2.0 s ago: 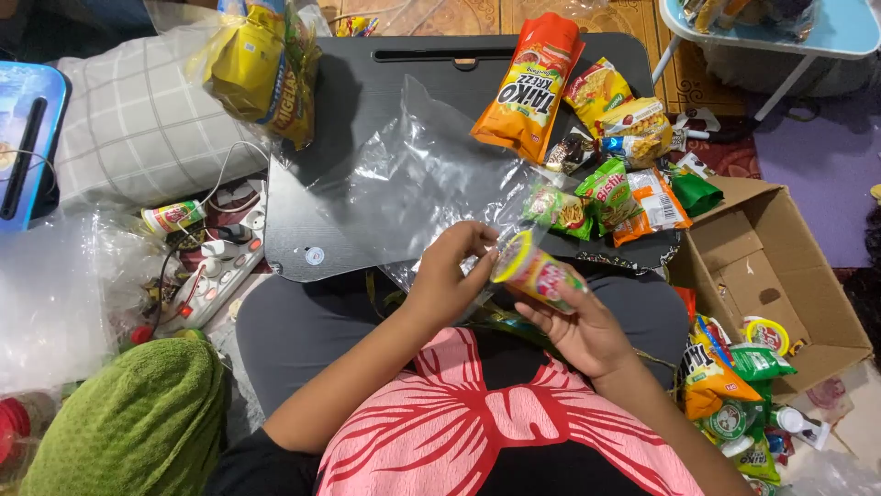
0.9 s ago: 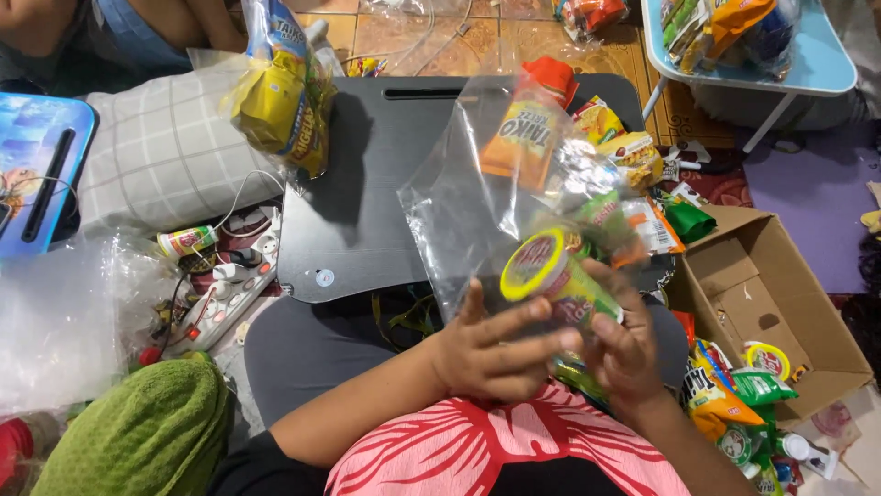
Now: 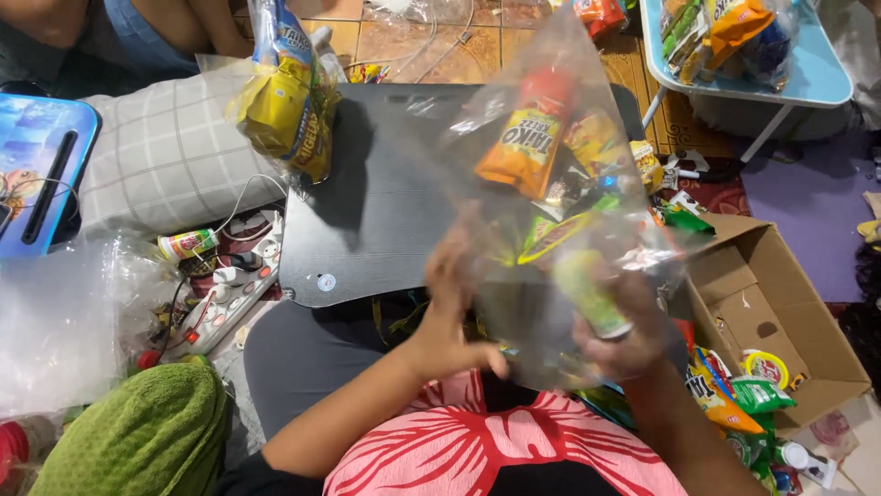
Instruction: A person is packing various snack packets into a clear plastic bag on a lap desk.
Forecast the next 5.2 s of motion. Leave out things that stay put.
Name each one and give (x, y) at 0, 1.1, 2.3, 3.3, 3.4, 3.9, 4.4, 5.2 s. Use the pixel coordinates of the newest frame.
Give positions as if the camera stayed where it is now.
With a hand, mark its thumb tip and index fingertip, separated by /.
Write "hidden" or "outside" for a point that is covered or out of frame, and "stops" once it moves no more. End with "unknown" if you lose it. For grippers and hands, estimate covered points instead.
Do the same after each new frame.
clear plastic bag: (557, 207) (572, 192) (580, 222) (613, 267) (607, 277) (605, 300) (594, 292) (565, 273)
small tea cup with yellow rim: (585, 276) (534, 300) (543, 273) (543, 284) (531, 296) (524, 286) (487, 282) (484, 242)
left hand: (496, 382)/(454, 220) (482, 400)/(478, 225) (540, 386)/(547, 314) (384, 276)/(363, 178) (410, 254)/(412, 160) (435, 257)/(495, 209) (435, 257)/(480, 234) (429, 230)/(456, 233)
right hand: (579, 294)/(593, 284) (540, 339)/(539, 342) (561, 314)/(570, 294) (589, 339)/(557, 289) (569, 348)/(540, 313) (554, 342)/(539, 294) (514, 323)/(499, 265) (502, 260)/(506, 218)

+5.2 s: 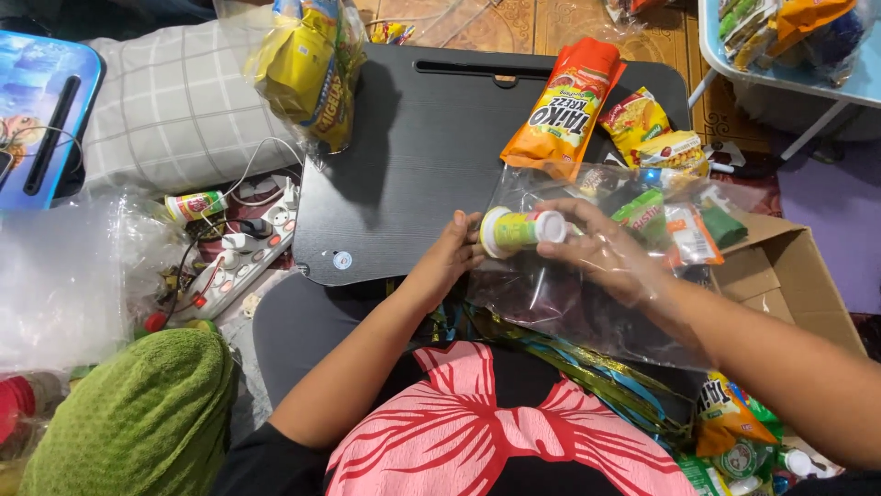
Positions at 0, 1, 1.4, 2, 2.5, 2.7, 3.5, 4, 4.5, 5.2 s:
clear plastic bag: (599, 269) (570, 245) (559, 242) (560, 225) (510, 160) (512, 157) (517, 169) stops
small tea cup with yellow rim: (520, 231) (483, 219) (483, 219) (499, 214) (490, 217) (493, 210) stops
yellow Migelas noodle packet: (635, 121) (635, 121) (635, 121) (635, 121) (635, 121) (635, 121) (634, 124) (711, 81) (577, 369) (554, 333)
left hand: (457, 213)/(481, 216) (442, 212)/(456, 205) (459, 214)/(451, 224) (496, 212)/(468, 231) (424, 109)/(402, 139) (425, 105)/(400, 138) (416, 252)/(419, 266) (426, 273)/(436, 280) (532, 397)/(549, 322) (530, 360)/(510, 315)
right hand: (535, 251)/(541, 205) (510, 226)/(512, 205) (631, 227)/(628, 218) (629, 212)/(676, 241) (614, 129)/(669, 170) (618, 125)/(667, 166) (638, 116)/(670, 68) (717, 94)/(761, 67) (579, 368)/(591, 328) (575, 362)/(584, 313)

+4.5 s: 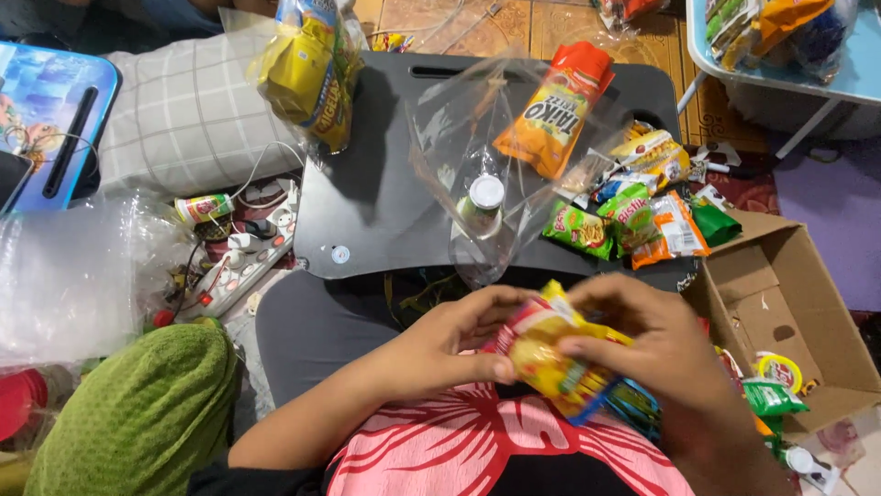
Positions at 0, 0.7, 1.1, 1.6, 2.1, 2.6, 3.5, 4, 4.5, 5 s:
clear plastic bag: (502, 158) (502, 158) (502, 158) (502, 158) (502, 158) (502, 158) (502, 158) (502, 158) (499, 163) (489, 175)
yellow Migelas noodle packet: (562, 351) (542, 319) (536, 327) (533, 336) (540, 321) (571, 310) (749, 165) (479, 148) (469, 160) (458, 152)
left hand: (513, 372)/(534, 305) (515, 340)/(497, 300) (479, 302)/(480, 301) (475, 299)/(458, 301) (466, 297)/(463, 285) (494, 343)/(474, 331) (386, 241)/(397, 233) (387, 210)/(414, 159) (420, 228)/(456, 157) (421, 230)/(444, 157)
right hand: (565, 352)/(577, 314) (563, 349)/(573, 303) (563, 355)/(576, 314) (600, 318)/(591, 321) (568, 365)/(581, 300) (607, 370)/(613, 281) (797, 233)/(808, 203) (476, 151)/(500, 115) (469, 171)/(491, 157) (470, 152)/(495, 146)

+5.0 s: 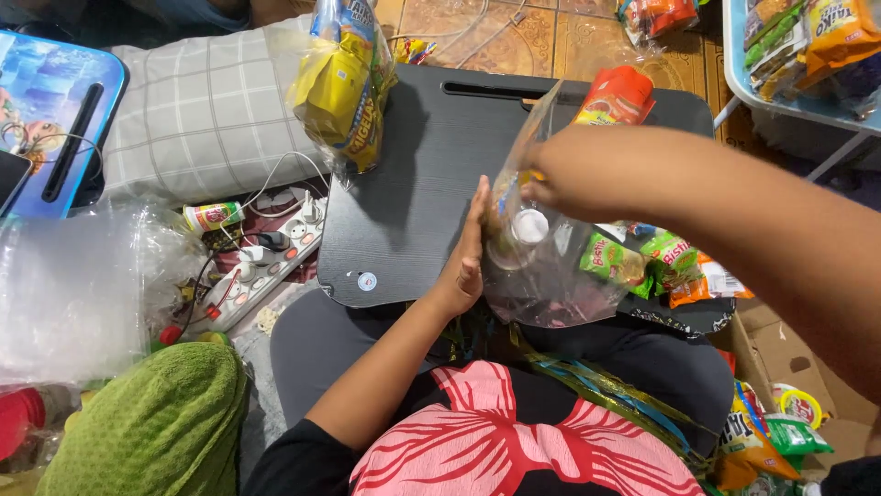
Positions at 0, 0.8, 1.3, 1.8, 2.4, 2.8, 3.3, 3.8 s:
clear plastic bag: (551, 220) (583, 217) stops
yellow Migelas noodle packet: (512, 190) (535, 187) stops
yellow Kacang Polong snack packet: hidden (695, 185) (698, 333) (588, 372) (598, 382) (611, 401) (609, 402) (593, 393)
left hand: (465, 268)/(486, 187) (445, 263)/(455, 226) (542, 386)/(558, 344) (581, 419)/(574, 352) (585, 435)/(584, 370) (597, 451)/(587, 369) (565, 389)/(550, 386) (536, 357)/(523, 361)
right hand: (524, 190)/(546, 181) (712, 191)/(741, 188) (740, 350)/(768, 284) (642, 442)/(662, 355) (652, 421)/(658, 372) (656, 397)/(662, 364) (668, 390)/(673, 378) (668, 378)/(663, 364)

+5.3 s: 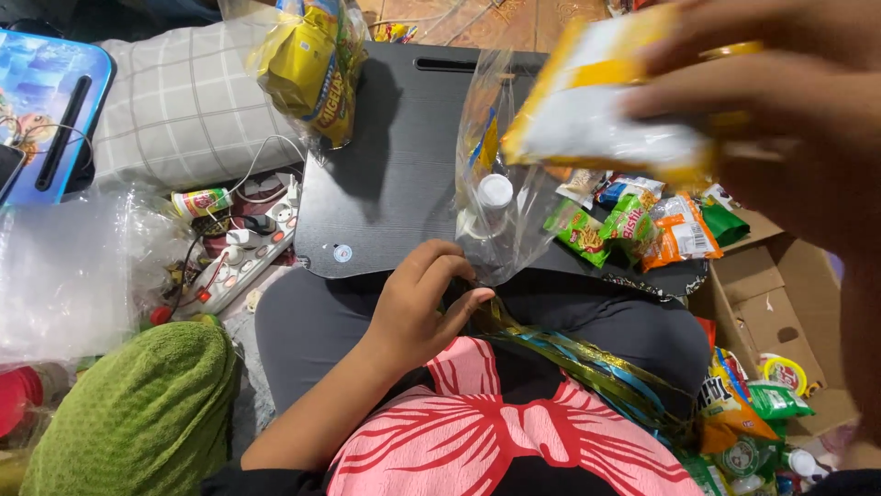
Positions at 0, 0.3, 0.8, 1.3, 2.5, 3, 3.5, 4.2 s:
yellow Kacang Polong snack packet: (619, 96) (513, 183) (508, 225) hidden (511, 237) stops
green Bistik snack packet: (629, 223) (629, 223) (629, 223) (629, 223) (629, 223) (626, 226) (583, 302) (526, 356)
left hand: (489, 289)/(467, 275) (493, 275)/(474, 237) (557, 233)/(532, 244) (571, 242)/(528, 267) (560, 302)/(543, 257) (462, 311)/(464, 299) (523, 395)/(520, 336) (510, 364)/(516, 331)
right hand: (666, 124)/(647, 110) (527, 163)/(503, 176) (525, 227)/(530, 216) (529, 213)/(520, 211) (578, 157)/(555, 153) (620, 255)/(648, 199) (599, 312)/(611, 263) (585, 347)/(575, 327)

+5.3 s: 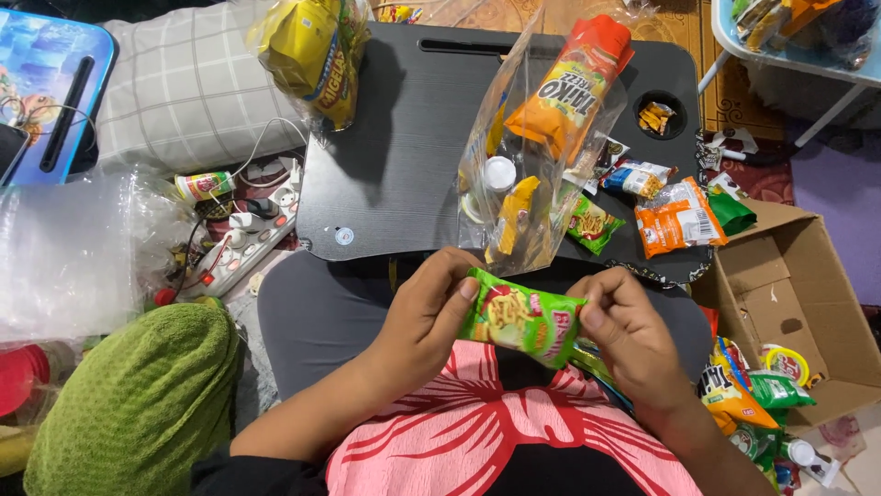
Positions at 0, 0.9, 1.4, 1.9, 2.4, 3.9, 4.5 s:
clear plastic bag: (529, 156) (529, 156) (529, 156) (529, 156) (529, 156) (543, 189) (539, 172)
green Bistik snack packet: (523, 318) (530, 306) (531, 306) (532, 309) (745, 179) (516, 153) (516, 153)
left hand: (469, 283)/(474, 286) (468, 283)/(460, 294) (468, 283)/(460, 296) (466, 285)/(471, 294) (428, 260)/(431, 252) (454, 307)/(451, 304) (461, 310)/(463, 301)
right hand: (585, 312)/(586, 309) (581, 318)/(581, 301) (583, 318)/(584, 301) (581, 322)/(586, 308) (813, 201)/(818, 212) (553, 124)/(563, 132) (699, 226)/(733, 211)

